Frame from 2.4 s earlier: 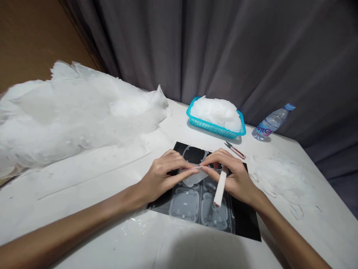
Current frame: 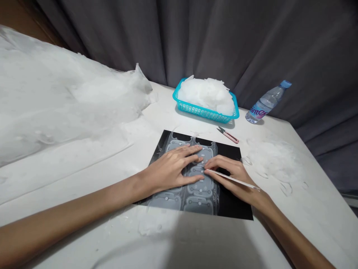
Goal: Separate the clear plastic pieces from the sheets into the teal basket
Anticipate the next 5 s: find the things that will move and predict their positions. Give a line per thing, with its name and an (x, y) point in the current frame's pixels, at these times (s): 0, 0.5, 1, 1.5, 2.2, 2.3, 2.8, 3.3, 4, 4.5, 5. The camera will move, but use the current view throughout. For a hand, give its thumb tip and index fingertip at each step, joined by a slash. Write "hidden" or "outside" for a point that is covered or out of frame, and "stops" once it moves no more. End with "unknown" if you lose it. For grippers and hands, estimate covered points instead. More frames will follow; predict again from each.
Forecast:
white craft knife: (231, 179) (232, 183) (232, 182) (230, 194) (230, 182) (248, 173) (214, 155) (218, 143) (228, 162) (226, 168) (214, 169)
clear plastic piece: (206, 155) (206, 155) (206, 155) (206, 155) (194, 157) (195, 159) (193, 162) (191, 159) (195, 154) (198, 156) (194, 154)
left hand: (202, 178)/(203, 160) (203, 179)/(201, 159) (204, 179)/(201, 159) (203, 179)/(200, 143) unknown
right hand: (209, 172)/(207, 175) (211, 173)/(209, 177) (210, 173)/(207, 175) (206, 166)/(199, 162) (207, 167)/(196, 161) (215, 158)/(201, 154) (198, 150)/(200, 156) (211, 133)/(210, 138) (206, 153)/(206, 154) (205, 155)/(205, 156) (198, 163)/(205, 159)

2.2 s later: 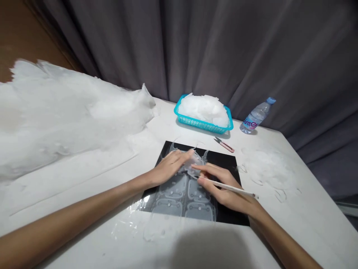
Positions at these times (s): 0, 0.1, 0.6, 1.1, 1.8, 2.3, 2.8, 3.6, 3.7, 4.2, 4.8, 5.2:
white craft knife: (227, 187) (241, 178) (213, 163) (216, 152) (225, 169) (223, 174) (212, 176) (210, 176) (208, 179) (207, 181) (212, 174) (216, 174)
clear plastic piece: (195, 164) (195, 167) (194, 170) (192, 167) (196, 162) (198, 164) (195, 162) (190, 166) (188, 166) (186, 164) (193, 167) (195, 164)
right hand: (206, 174)/(196, 168) (213, 166)/(200, 162) (198, 159)/(200, 164) (209, 143)/(209, 147) (205, 161)/(205, 162) (204, 163)/(204, 164) (198, 171)/(204, 167) (198, 167)/(201, 168) (196, 169)/(200, 169) (198, 165)/(197, 166) (201, 161)/(200, 160) (200, 161)/(200, 159)

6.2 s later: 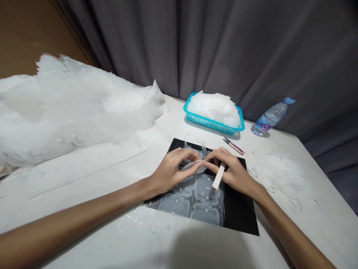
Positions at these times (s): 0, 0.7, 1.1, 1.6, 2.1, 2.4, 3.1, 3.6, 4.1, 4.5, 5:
white craft knife: (219, 176) (220, 177) (214, 187) (224, 179) (228, 180) (227, 181) (221, 184) (218, 177) (221, 181) (222, 185) (220, 191)
clear plastic piece: (197, 166) (195, 167) (193, 166) (196, 170) (199, 169) (199, 168) (198, 166) (192, 155) (195, 162) (204, 165) (194, 170)
left hand: (202, 164)/(199, 164) (202, 166)/(204, 164) (200, 168)/(203, 164) (201, 169)/(206, 167) (202, 167)/(207, 166) (200, 167)/(207, 164) (200, 166)/(206, 161) (199, 156)/(195, 152) (199, 161)/(201, 160) (200, 164)/(200, 166) (200, 167)/(199, 164)
right hand: (206, 165)/(205, 165) (208, 164)/(207, 165) (201, 168)/(199, 161) (206, 163)/(208, 166) (208, 165)/(211, 169) (208, 163)/(212, 169) (209, 163)/(210, 164) (202, 166)/(205, 168) (208, 162)/(205, 164) (210, 162)/(207, 164) (209, 165)/(200, 160)

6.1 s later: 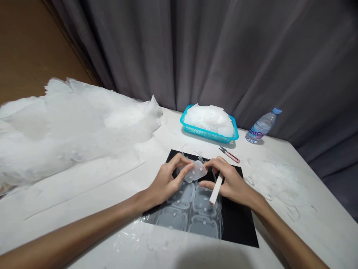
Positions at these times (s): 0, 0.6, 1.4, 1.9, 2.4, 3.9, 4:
clear plastic piece: (194, 171) (191, 177) (203, 177) (200, 174) (197, 176) (202, 178) (203, 177)
left hand: (193, 167)/(192, 168) (197, 176)/(199, 171) (197, 174)/(200, 172) (197, 173)/(198, 172) (197, 176)/(199, 174) (198, 175)/(196, 175) (198, 176)/(196, 176)
right hand: (201, 181)/(204, 175) (203, 176)/(203, 177) (210, 171)/(210, 176) (208, 173)/(205, 172) (207, 176)/(210, 180) (210, 174)/(210, 175) (211, 175)/(212, 176)

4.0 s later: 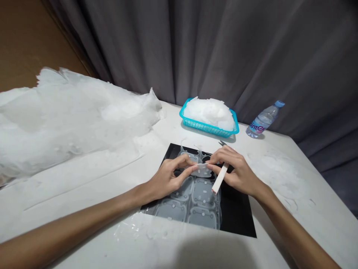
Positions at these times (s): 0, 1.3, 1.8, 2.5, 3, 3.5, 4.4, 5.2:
white craft knife: (220, 178) (213, 174) (205, 186) (207, 194) (206, 190) (205, 201) (209, 175) (214, 183)
clear plastic piece: (184, 168) (184, 168) (184, 168) (184, 168) (184, 168) (184, 168) (184, 161) (185, 159)
left hand: (196, 169)/(195, 169) (182, 191)/(186, 168) (184, 190)/(188, 165) (185, 189)/(188, 164) (185, 189)/(188, 164) (185, 188)/(184, 161) (182, 174)/(175, 167) (183, 175)/(183, 167)
right hand: (209, 168)/(210, 169) (187, 172)/(192, 172) (187, 183)/(187, 185) (188, 183)/(188, 188) (188, 184)/(188, 187) (185, 183)/(182, 176) (190, 166)/(187, 168) (192, 176)/(185, 171)

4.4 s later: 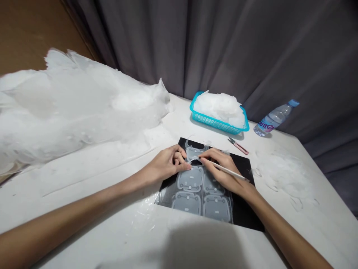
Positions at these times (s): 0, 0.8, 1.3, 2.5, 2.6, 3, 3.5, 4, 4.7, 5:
white craft knife: (223, 169) (230, 177) (236, 181) (219, 181) (218, 183) (209, 178) (223, 177) (221, 179) (257, 173) (252, 196)
clear plastic piece: (194, 154) (198, 153) (201, 154) (194, 155) (193, 156) (193, 157) (193, 158) (193, 157) (192, 148) (194, 147)
clear molded plastic sheet: (202, 181) (203, 182) (203, 182) (203, 182) (203, 182) (203, 182) (203, 182) (203, 182) (201, 176) (201, 173)
left hand: (195, 167)/(186, 159) (198, 167)/(196, 160) (199, 170)/(200, 159) (202, 160)/(199, 166) (201, 159)/(199, 166) (202, 162)/(198, 170) (200, 162)/(198, 164) (200, 161)/(198, 165) (195, 158)/(192, 145) (214, 196)/(219, 178)
right hand: (203, 160)/(199, 161) (208, 169)/(200, 164) (211, 175)/(203, 169) (202, 171)/(202, 171) (203, 171)/(203, 172) (205, 167)/(209, 169) (204, 168)/(203, 170) (205, 168)/(204, 169) (250, 159)/(225, 164) (223, 189)/(223, 189)

